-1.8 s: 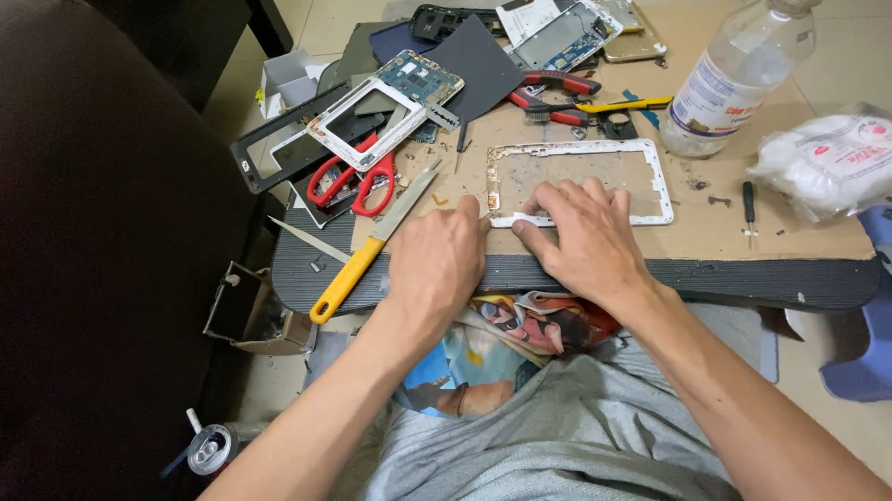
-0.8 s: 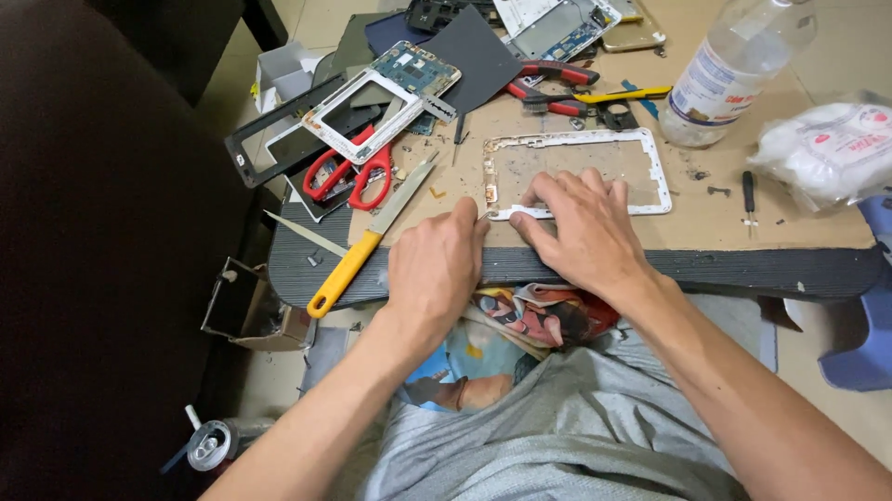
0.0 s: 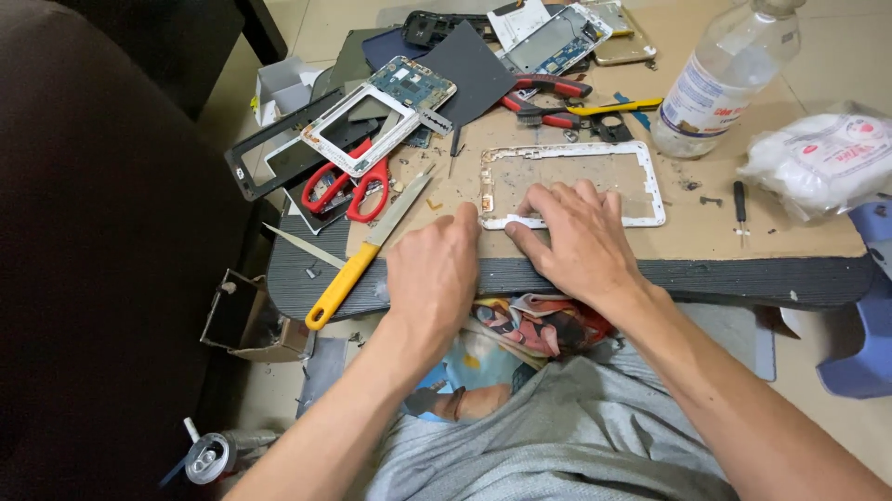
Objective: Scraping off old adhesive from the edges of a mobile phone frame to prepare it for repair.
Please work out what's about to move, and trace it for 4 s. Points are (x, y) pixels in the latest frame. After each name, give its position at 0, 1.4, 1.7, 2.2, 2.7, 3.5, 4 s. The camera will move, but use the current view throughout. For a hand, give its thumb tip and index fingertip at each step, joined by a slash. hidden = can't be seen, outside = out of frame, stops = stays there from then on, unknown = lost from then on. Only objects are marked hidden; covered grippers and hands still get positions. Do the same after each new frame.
white phone frame: (571, 185) (575, 232) (577, 232) (554, 282) (466, 264) stops
left hand: (469, 229)/(462, 232) (477, 228)/(475, 251) (477, 231)/(475, 249) (457, 222)/(456, 239) (498, 202)/(482, 212) (501, 206)/(498, 214) (508, 212)/(498, 218)
right hand: (509, 226)/(524, 217) (503, 219)/(504, 215) (493, 221)/(502, 217) (511, 197)/(528, 189) (523, 216)/(541, 209) (525, 211)/(537, 211) (525, 209)/(540, 211)

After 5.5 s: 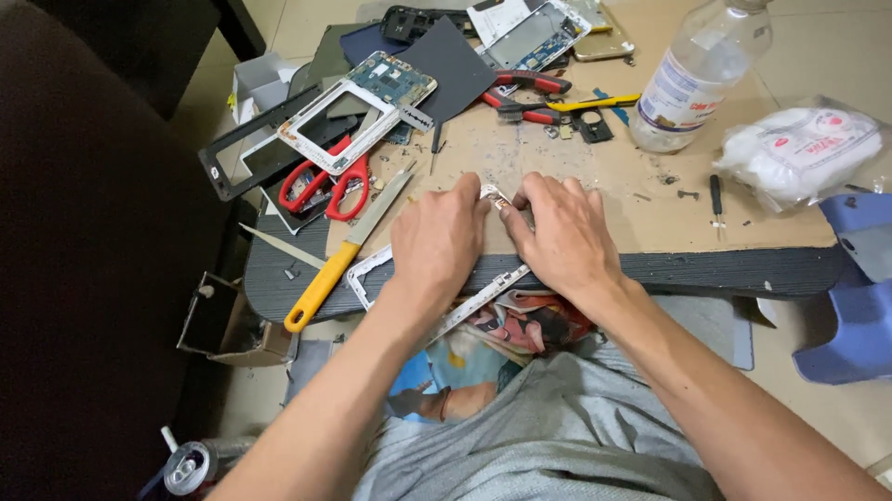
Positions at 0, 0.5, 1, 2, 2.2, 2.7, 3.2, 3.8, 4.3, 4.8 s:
right hand: (506, 207)/(519, 210) (502, 214)/(502, 185) (522, 197)/(524, 200) (517, 205)/(521, 210) stops

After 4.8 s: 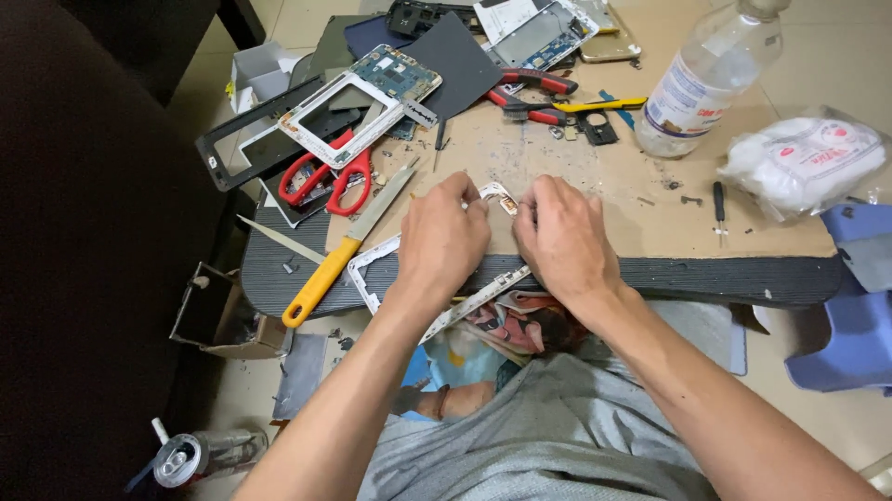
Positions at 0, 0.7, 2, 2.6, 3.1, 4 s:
left hand: (476, 204)/(476, 206) (486, 209)/(484, 214) (485, 210)/(483, 215) (483, 206)/(481, 209) (482, 200)/(480, 206) (491, 212)/(494, 214)
right hand: (521, 204)/(524, 209) (525, 203)/(526, 212) (523, 202)/(526, 211) (524, 203)/(527, 212) (546, 194)/(535, 190) (552, 183)/(536, 168)

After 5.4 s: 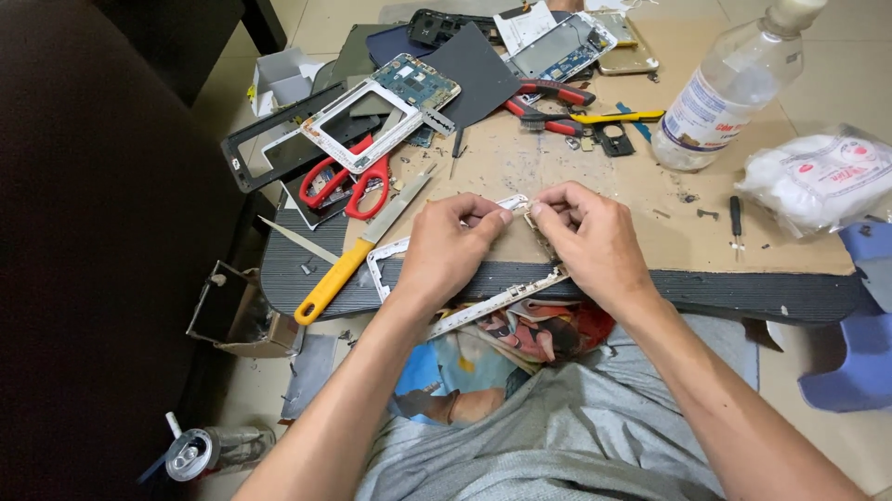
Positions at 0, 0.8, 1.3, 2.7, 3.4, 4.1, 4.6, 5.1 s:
right hand: (540, 212)/(533, 208) (538, 213)/(545, 206) (529, 219)/(543, 218) (531, 220)/(544, 219) (532, 221)/(544, 219) (532, 223)/(544, 220) (532, 222)/(543, 222) (526, 226)/(550, 211)

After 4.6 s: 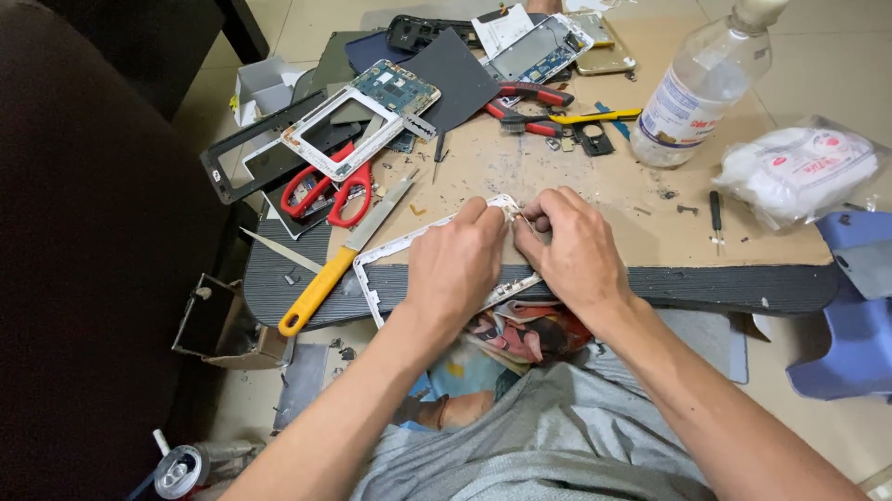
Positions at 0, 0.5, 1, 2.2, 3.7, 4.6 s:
left hand: (499, 226)/(489, 233) (487, 223)/(487, 232) (491, 227)/(490, 231) (484, 217)/(482, 220) (490, 214)/(489, 218) (466, 212)/(465, 215)

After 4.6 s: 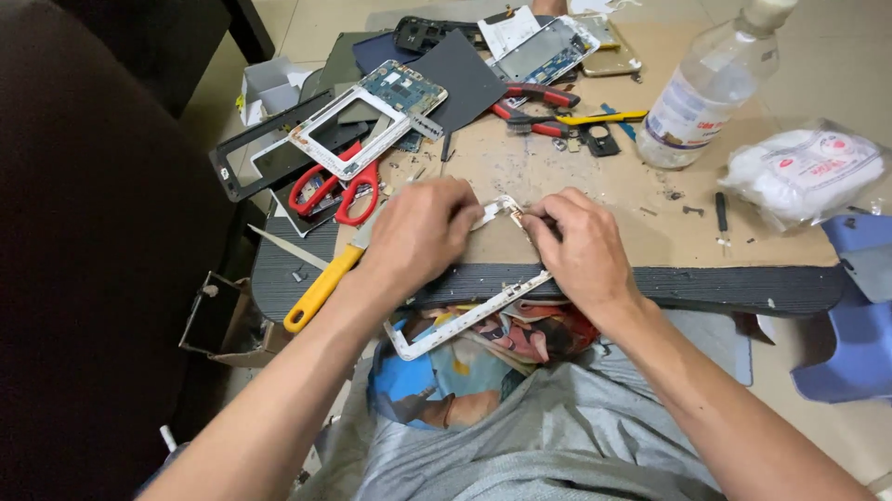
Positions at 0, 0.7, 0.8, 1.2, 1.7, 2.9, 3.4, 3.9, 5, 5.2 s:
left hand: (472, 212)/(471, 215) (476, 226)/(474, 225) (477, 227)/(475, 226) (472, 231)/(468, 229) (468, 232)/(467, 224) (489, 216)/(477, 225) (486, 218)/(474, 230) (487, 221)/(480, 232) stops
right hand: (525, 221)/(530, 220) (545, 203)/(535, 194) (537, 208)/(524, 203) (549, 175)/(557, 178) (377, 205)/(358, 169) (513, 225)/(517, 214) stops

